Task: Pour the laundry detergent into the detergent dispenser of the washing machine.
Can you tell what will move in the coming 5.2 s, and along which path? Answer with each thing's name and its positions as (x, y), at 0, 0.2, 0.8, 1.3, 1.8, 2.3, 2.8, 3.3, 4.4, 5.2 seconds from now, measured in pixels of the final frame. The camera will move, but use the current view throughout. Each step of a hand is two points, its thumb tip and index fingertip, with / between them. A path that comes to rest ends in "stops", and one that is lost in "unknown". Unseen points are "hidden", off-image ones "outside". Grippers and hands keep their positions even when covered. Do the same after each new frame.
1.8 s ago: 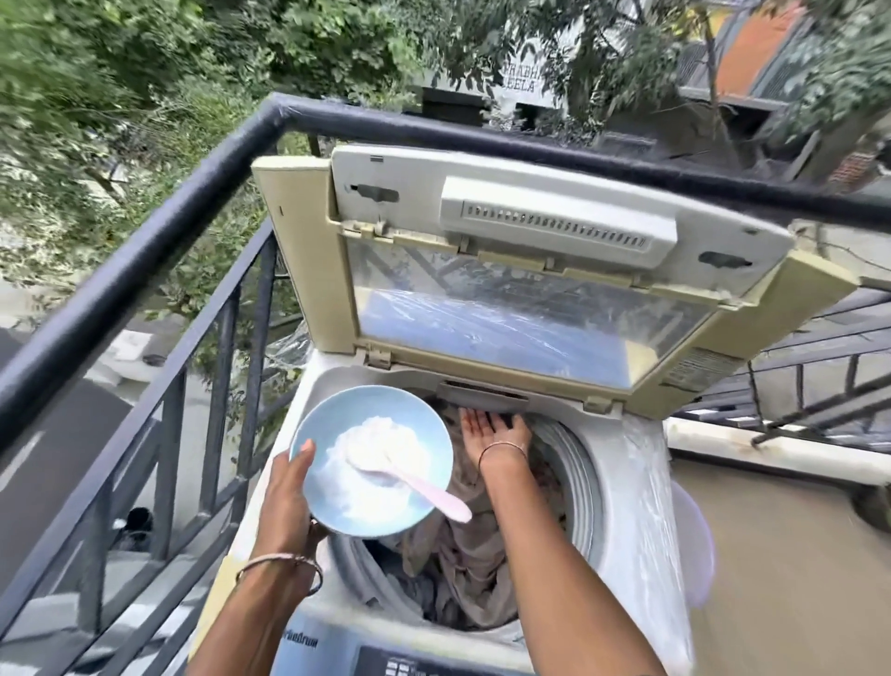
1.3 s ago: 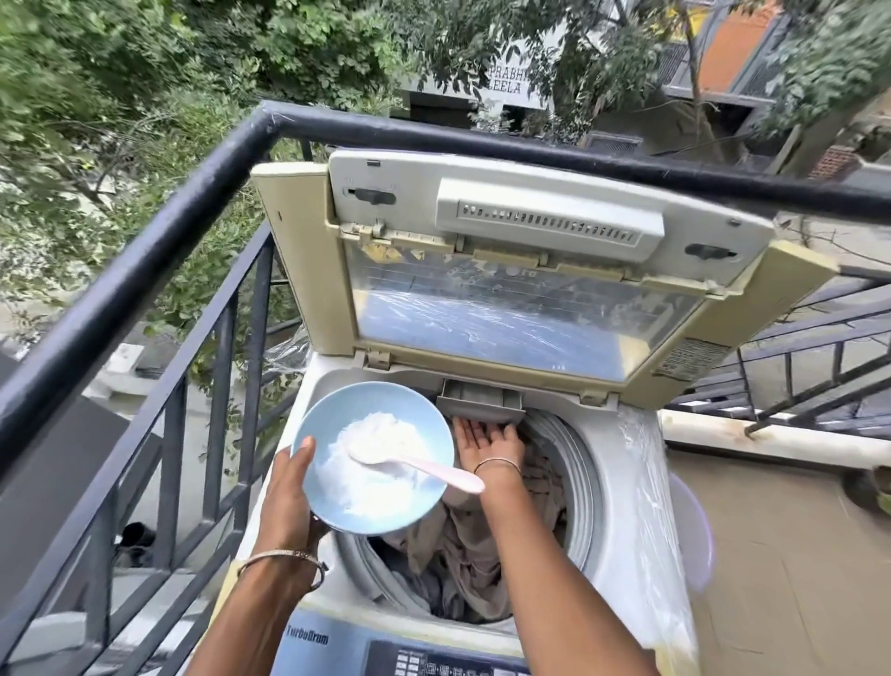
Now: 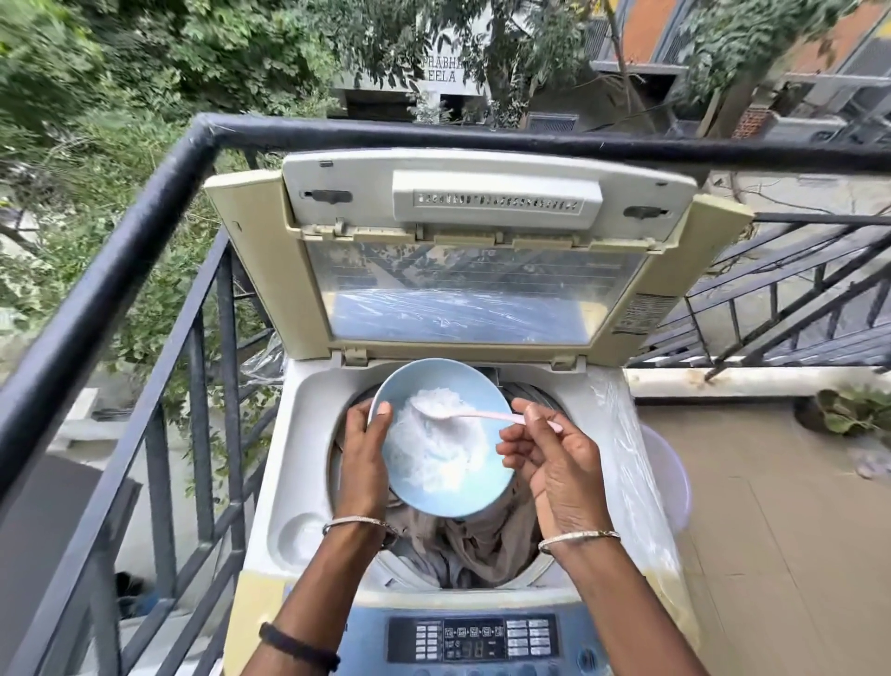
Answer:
light blue bowl of detergent powder: (441, 438) (446, 438) (405, 455) (398, 455) (398, 454) (402, 453) (417, 455) (425, 463) (398, 444) (400, 455)
pink plastic spoon: (482, 414) (487, 417) (526, 391) (507, 369) (496, 382) (506, 379) (476, 434) (475, 442) (493, 383) (439, 455)
left hand: (389, 399)/(393, 391) (392, 399)/(399, 389) (352, 433)/(356, 435) (345, 432)/(351, 437) (346, 432)/(353, 434) (353, 427)/(358, 431) (374, 415)/(377, 420) (379, 420)/(384, 428) (349, 415)/(358, 421) (346, 417)/(353, 420)
right hand: (527, 409)/(512, 405) (520, 417)/(511, 407) (554, 394)/(547, 383) (528, 373)/(521, 363) (511, 395)/(498, 381) (529, 391)/(521, 378) (497, 440)/(489, 429) (505, 448)/(496, 435) (511, 399)/(499, 382) (467, 446)/(463, 444)

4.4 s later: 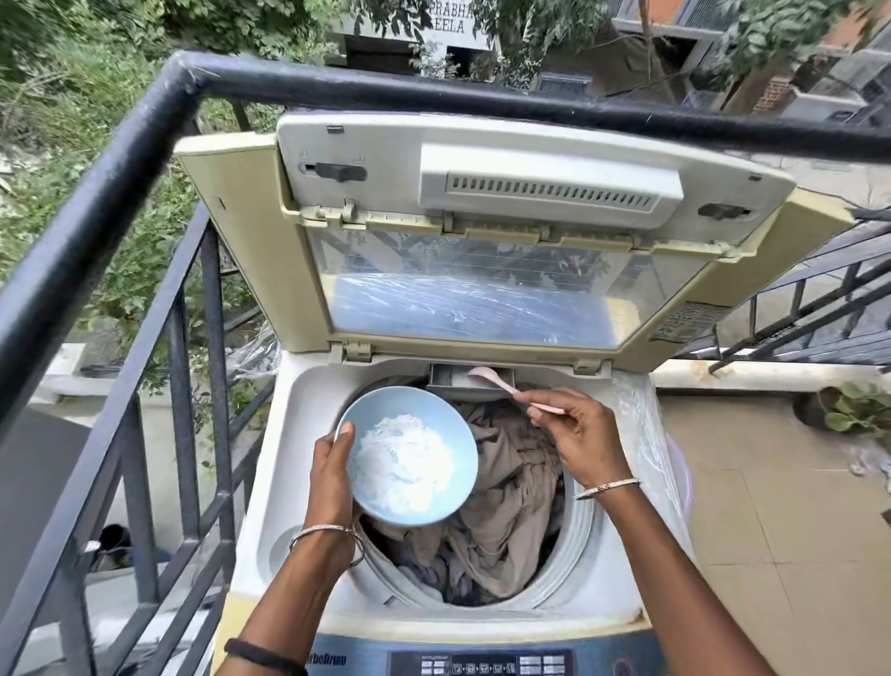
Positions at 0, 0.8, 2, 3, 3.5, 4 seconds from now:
light blue bowl of detergent powder: (405, 456) (408, 474) (363, 474) (620, 649) outside outside
pink plastic spoon: (514, 392) (453, 476) (401, 442) (666, 619) outside outside
left hand: (352, 423)/(361, 428) (349, 431)/(355, 428) (296, 444)/(311, 434) (555, 591)/(545, 554) outside outside
right hand: (533, 410)/(522, 392) (486, 468)/(480, 463) (514, 351)/(480, 372) (727, 588)/(635, 556) outside outside

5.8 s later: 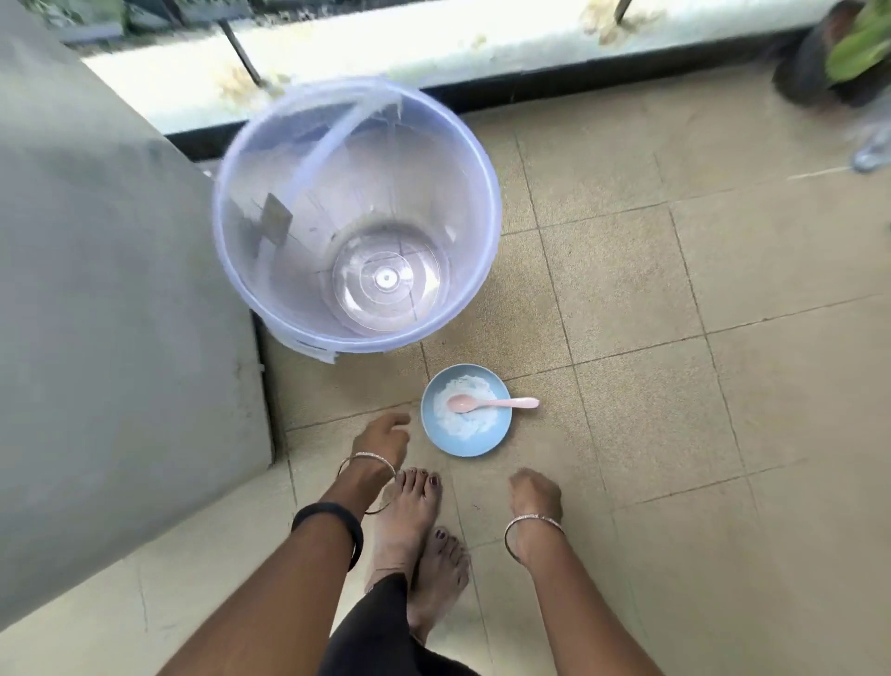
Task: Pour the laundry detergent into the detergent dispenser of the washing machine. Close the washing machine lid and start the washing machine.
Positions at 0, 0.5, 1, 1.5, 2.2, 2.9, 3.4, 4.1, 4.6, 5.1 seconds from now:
left hand: (402, 435)/(411, 421) outside unknown
right hand: (509, 479)/(503, 481) outside unknown

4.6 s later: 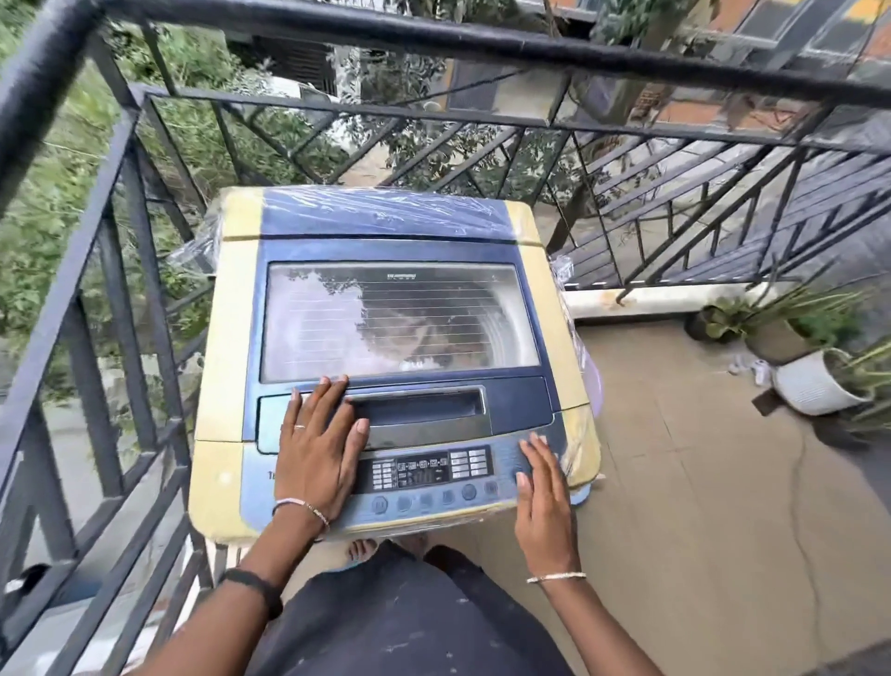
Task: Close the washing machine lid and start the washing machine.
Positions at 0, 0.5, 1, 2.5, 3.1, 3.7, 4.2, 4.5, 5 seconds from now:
left hand: (358, 420)/(355, 421) (364, 431)/(361, 428) (367, 428)/(361, 428) (363, 428)/(359, 431) (363, 428)/(360, 431) (366, 432)/(395, 429) (384, 401)/(423, 414) (380, 404)/(418, 410) (369, 410)/(416, 415)
right hand: (527, 474)/(525, 441) (523, 479)/(528, 452) (531, 460)/(526, 464) (516, 500)/(519, 489) (519, 485)/(523, 501) (477, 417)/(463, 424) (462, 415)/(436, 409) (456, 415)/(431, 406) (453, 418)/(428, 422)

